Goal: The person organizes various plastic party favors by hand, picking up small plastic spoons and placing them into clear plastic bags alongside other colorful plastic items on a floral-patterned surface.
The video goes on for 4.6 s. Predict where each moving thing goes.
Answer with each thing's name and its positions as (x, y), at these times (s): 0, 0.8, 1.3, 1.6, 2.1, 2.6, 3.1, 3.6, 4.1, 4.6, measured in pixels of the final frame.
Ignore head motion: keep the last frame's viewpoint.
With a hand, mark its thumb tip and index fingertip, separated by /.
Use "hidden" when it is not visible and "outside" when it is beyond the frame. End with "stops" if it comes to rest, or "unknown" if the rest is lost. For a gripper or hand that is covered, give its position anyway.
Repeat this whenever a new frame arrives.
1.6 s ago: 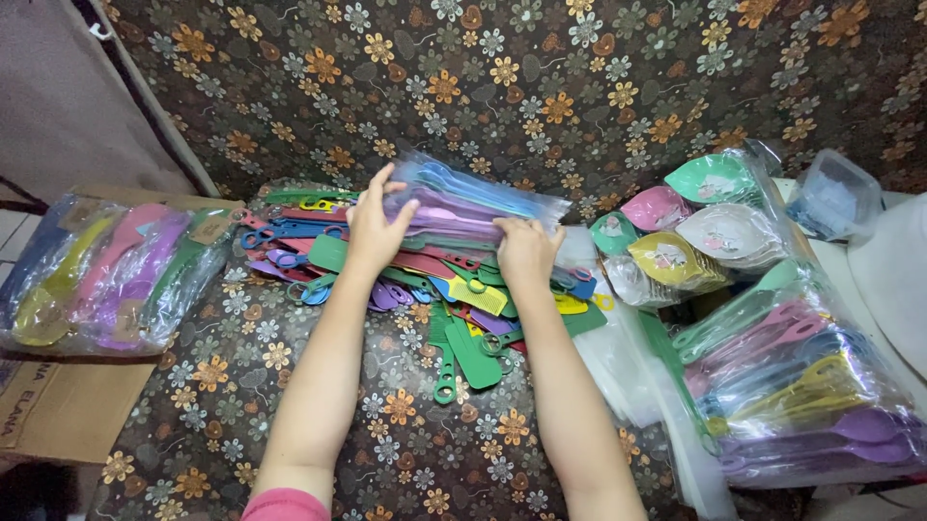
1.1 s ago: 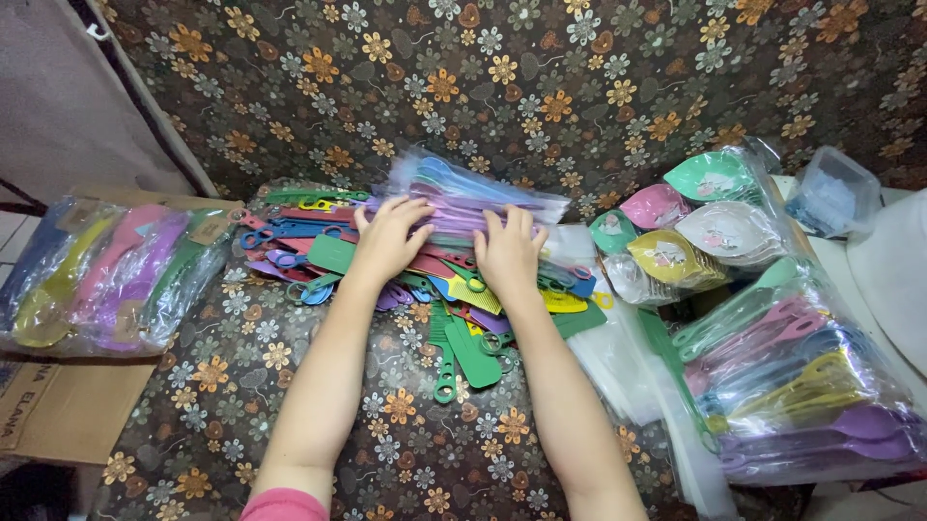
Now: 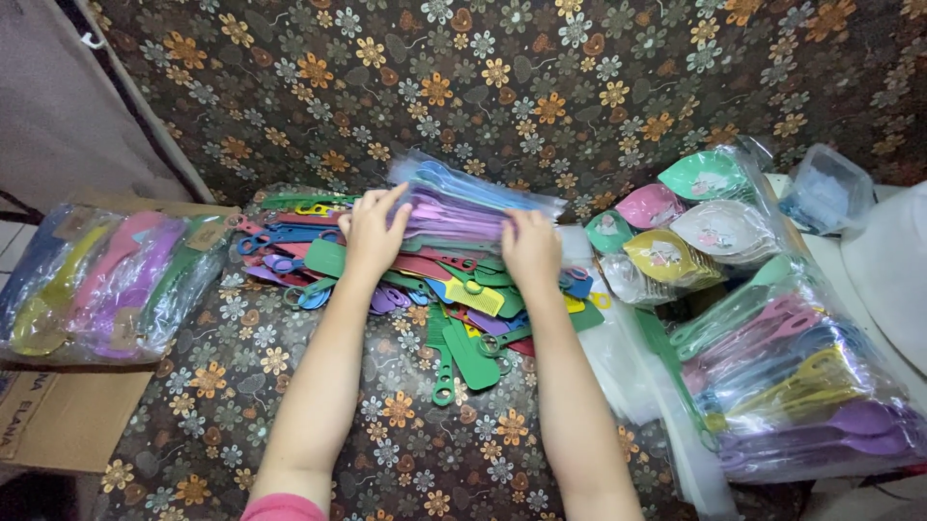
purple long-handled plastic spoon: hidden hidden hidden hidden hidden hidden hidden hidden (444, 246) (528, 216)
narrow clear plastic bag: hidden (563, 235) (463, 226) (421, 265) (422, 270) (369, 203) (365, 203) (366, 201) (376, 206) (384, 294)
left hand: (407, 208)/(407, 189) (385, 190)/(396, 182) (432, 225)/(430, 189) (453, 255)/(466, 250) (444, 261)/(450, 263) (374, 197)/(375, 177) (368, 193)/(370, 187) (365, 192)/(369, 188) (369, 190)/(373, 195) (408, 205)/(410, 195)
right hand: (506, 224)/(504, 214) (616, 215)/(617, 214) (523, 208)/(531, 198) (470, 240)/(476, 210) (488, 223)/(496, 203) (412, 287)/(413, 278) (388, 317)/(399, 306) (406, 311)/(413, 305) (512, 212)/(508, 220) (602, 200)/(570, 205)

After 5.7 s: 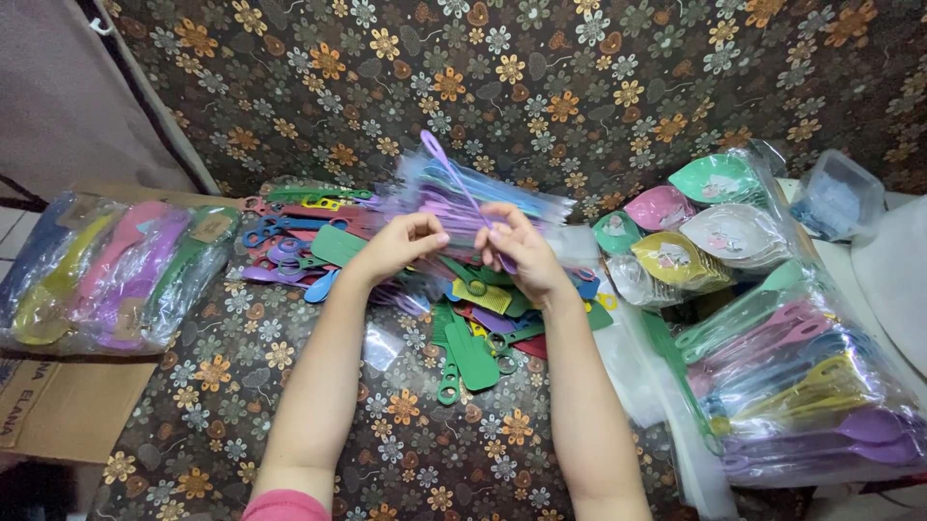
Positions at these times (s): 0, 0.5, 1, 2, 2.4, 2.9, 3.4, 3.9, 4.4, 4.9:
purple long-handled plastic spoon: (469, 198) (500, 178) (484, 176) (578, 172) (594, 193) (534, 195) (531, 197) (524, 198) (515, 199) (548, 197)
narrow clear plastic bag: (398, 297) (399, 302) (421, 284) (451, 200) (470, 289) (445, 304) (442, 304) (442, 304) (440, 300) (461, 247)
left hand: (447, 238)/(447, 239) (452, 243)/(456, 242) (454, 255)/(459, 234) (361, 170)/(357, 168) (454, 261)/(453, 256) (465, 271)/(467, 267) (466, 268)/(467, 265) (464, 267)/(461, 265) (463, 259)/(464, 251) (447, 226)/(460, 224)
right hand: (490, 233)/(482, 208) (510, 212)/(501, 208) (484, 222)/(491, 218) (555, 199)/(553, 206) (580, 198)/(564, 196) (512, 211)/(500, 210) (509, 213)/(497, 212) (501, 216)/(491, 217) (488, 223)/(480, 225) (520, 206)/(522, 199)

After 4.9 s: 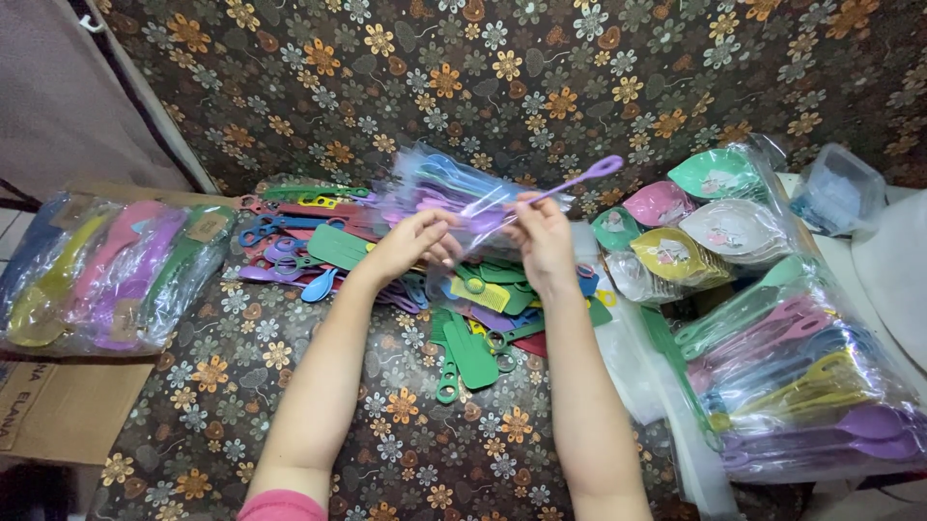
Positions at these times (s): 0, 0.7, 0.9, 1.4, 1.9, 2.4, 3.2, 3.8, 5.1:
purple long-handled plastic spoon: (547, 192) (525, 203) (526, 217) (505, 234) (503, 232) (467, 247) (517, 191) (461, 184) (472, 200)
narrow clear plastic bag: (461, 243) (436, 289) (433, 290) (432, 296) (458, 262) (455, 254) (492, 186) (444, 180) (465, 200)
left hand: (447, 222)/(459, 220) (462, 254)/(468, 249) (456, 257)/(459, 254) (462, 267)/(468, 261) (453, 257)/(462, 254) (453, 244)/(464, 234) (384, 174)/(368, 148) (375, 173)/(379, 165) (423, 194)/(424, 183)
right hand: (520, 202)/(522, 195) (491, 223)/(496, 210) (540, 193)/(546, 178) (548, 197)/(574, 184) (548, 198)/(572, 185) (535, 194)/(529, 192) (604, 192)/(602, 193) (537, 198)/(548, 189) (503, 209)/(521, 176)

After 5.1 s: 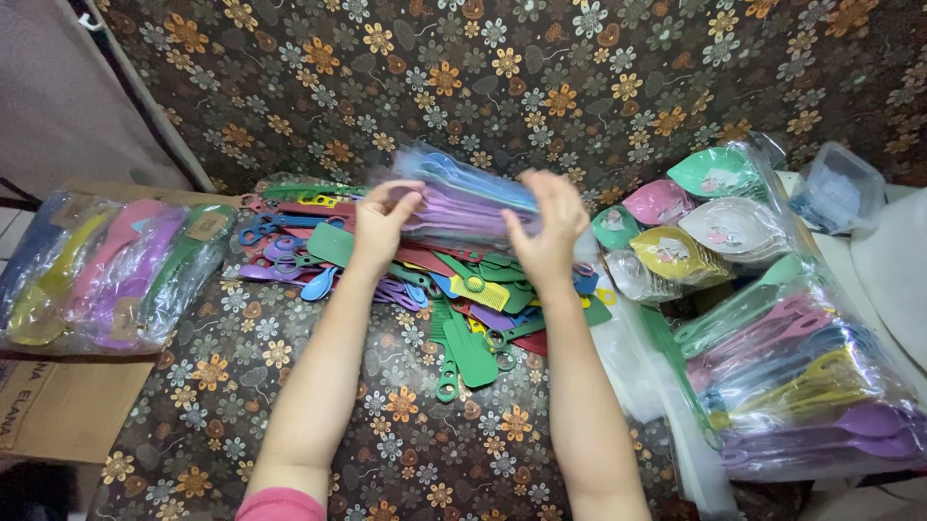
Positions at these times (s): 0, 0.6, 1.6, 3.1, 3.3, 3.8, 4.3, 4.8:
purple long-handled plastic spoon: (471, 200) (539, 200) (438, 234) hidden hidden hidden hidden hidden
narrow clear plastic bag: (463, 200) (539, 200) (435, 236) hidden hidden hidden hidden hidden
narrow clear plastic bag: hidden hidden hidden (554, 241) (558, 232) (470, 230) (426, 255) (382, 230)
left hand: (421, 193)/(422, 183) (436, 229)/(427, 192) (435, 238)/(428, 214) (405, 187)/(387, 156) (402, 184)/(391, 156) (443, 229)/(441, 193) (422, 231)/(424, 234) (389, 221)/(393, 227)
right hand: (502, 208)/(519, 175) (544, 202)/(541, 203) (450, 235)/(438, 227) (578, 237)/(573, 239) (604, 215)/(607, 218) (528, 204)/(536, 184) (451, 268)/(459, 245) (404, 339)/(410, 329)

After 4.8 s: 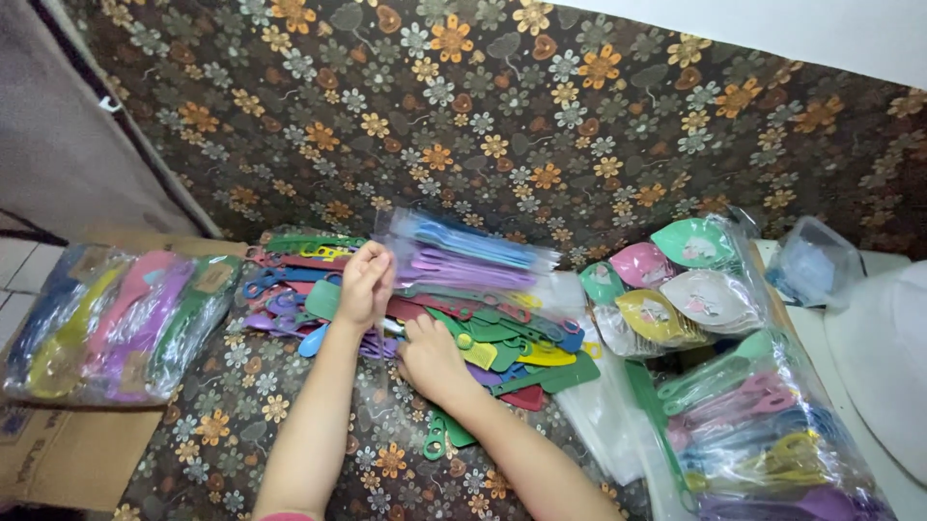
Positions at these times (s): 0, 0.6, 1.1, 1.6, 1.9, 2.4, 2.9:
narrow clear plastic bag: (380, 260) (365, 228) (385, 285) (380, 302) (382, 300) (391, 316) (439, 334)
purple long-handled plastic spoon: hidden (484, 254) (549, 268) (551, 277) (551, 275) (538, 270) (532, 238)
left hand: (386, 252)/(390, 257) (363, 230)/(365, 237) (401, 245)/(398, 252) (410, 250)/(406, 258) (412, 249)/(407, 257) (416, 256)/(410, 262) (485, 292)/(487, 300)
right hand: (401, 364)/(407, 354) (538, 269)/(533, 275) (631, 264)/(596, 271) (632, 258)/(597, 269) (633, 254)/(597, 266) (615, 243)/(581, 255) (591, 234)/(573, 234)

